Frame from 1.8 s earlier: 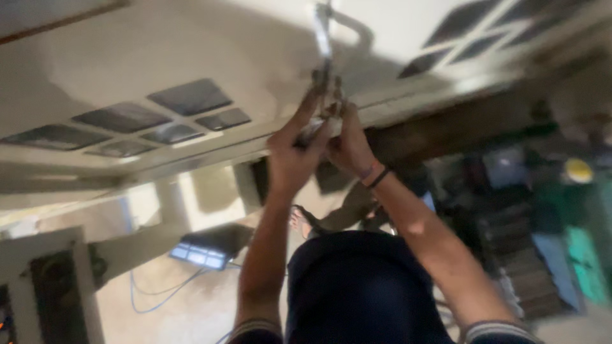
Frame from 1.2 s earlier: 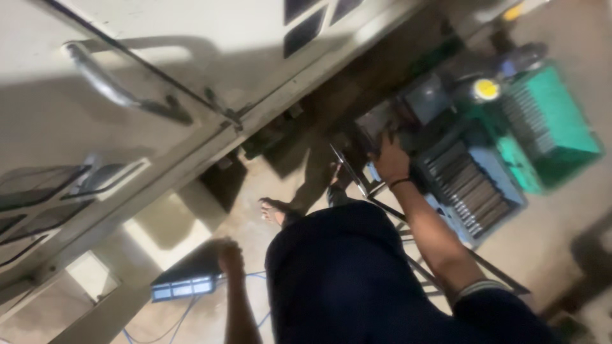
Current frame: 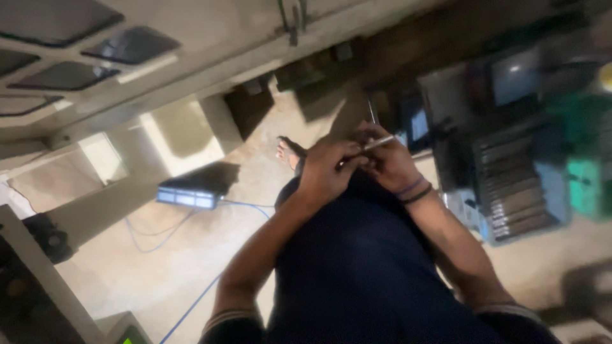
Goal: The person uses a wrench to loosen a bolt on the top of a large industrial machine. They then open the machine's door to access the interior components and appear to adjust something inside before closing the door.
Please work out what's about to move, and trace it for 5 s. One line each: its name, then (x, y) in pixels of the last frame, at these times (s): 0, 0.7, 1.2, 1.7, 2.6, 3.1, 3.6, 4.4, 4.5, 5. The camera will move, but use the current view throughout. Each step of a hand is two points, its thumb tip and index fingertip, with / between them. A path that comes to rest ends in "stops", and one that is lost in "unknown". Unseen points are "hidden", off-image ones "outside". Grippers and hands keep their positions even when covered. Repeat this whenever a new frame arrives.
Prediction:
cylindrical steel shaft: (367, 148) (368, 150) (370, 148) (372, 148) (341, 131) (366, 142) (381, 158) stops
dark metal snap gauge: (369, 153) (370, 148) (372, 146) (372, 147) (378, 133) (383, 138) (382, 147) (383, 141) (383, 141) (387, 137)
left hand: (364, 159)/(357, 150) (358, 159)/(359, 155) (358, 158)/(359, 153) (360, 156)/(360, 153) (360, 149)/(343, 123) (363, 156)/(363, 132) (372, 166)/(369, 159) stops
right hand: (371, 142)/(361, 129) (368, 137)/(360, 134) (369, 134)/(360, 132) (368, 136)/(360, 134) (382, 137)/(377, 126) (383, 144)/(380, 123) (374, 147)/(364, 142) stops

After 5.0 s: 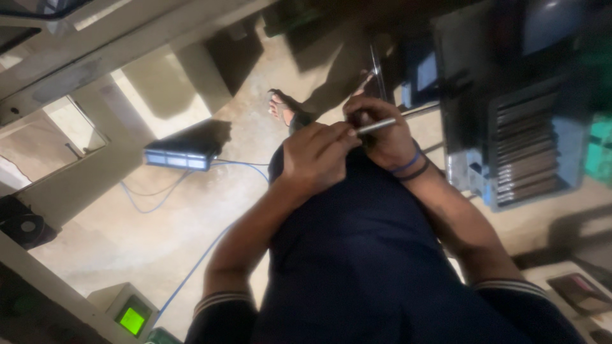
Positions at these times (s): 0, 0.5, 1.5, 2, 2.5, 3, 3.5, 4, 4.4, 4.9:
cylindrical steel shaft: (365, 129) (363, 132) (309, 98) (325, 84) (345, 87) (321, 87) (356, 100) (351, 106) (310, 66) (348, 72)
dark metal snap gauge: (362, 124) (368, 130) (489, 8) outside stops
small dark metal gauge: hidden hidden hidden (437, 79) (438, 77) (438, 68) (361, 102) (362, 101) (454, 38) (481, 24)
left hand: (352, 140)/(351, 136) (344, 140)/(348, 133) (330, 102)/(311, 100) (328, 92)/(323, 81) (342, 91)/(339, 77) (321, 95)/(319, 79) (347, 112)/(342, 104) (349, 113)/(337, 101) (314, 68)/(321, 57) (363, 83)/(357, 62)
right hand: (361, 116)/(350, 112) (354, 121)/(347, 116) (450, 36)/(476, 27) (432, 82)/(448, 68) (430, 87)/(435, 72) (433, 67)/(438, 56) (366, 87)/(355, 75) (351, 92)/(346, 82) (456, 35)/(463, 27) (476, 24)/(483, 25)

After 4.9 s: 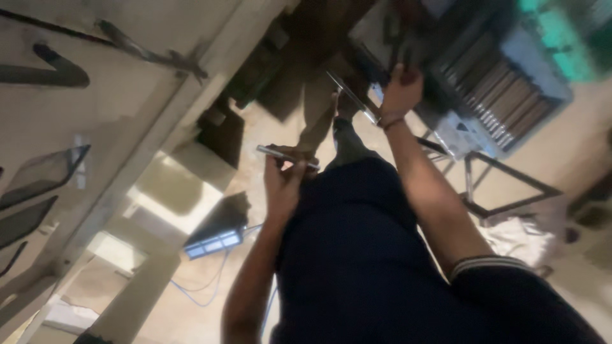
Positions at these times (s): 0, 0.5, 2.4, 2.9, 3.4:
cylindrical steel shaft: (288, 158) (322, 140) hidden hidden hidden
small dark metal gauge: (405, 59) (396, 73) hidden hidden hidden
left hand: (304, 160)/(293, 147) (332, 142)/(328, 128) unknown
right hand: (397, 64)/(407, 59) (361, 151)/(357, 108) (390, 203)/(388, 199) (390, 204)/(390, 197) (405, 184)/(408, 176)

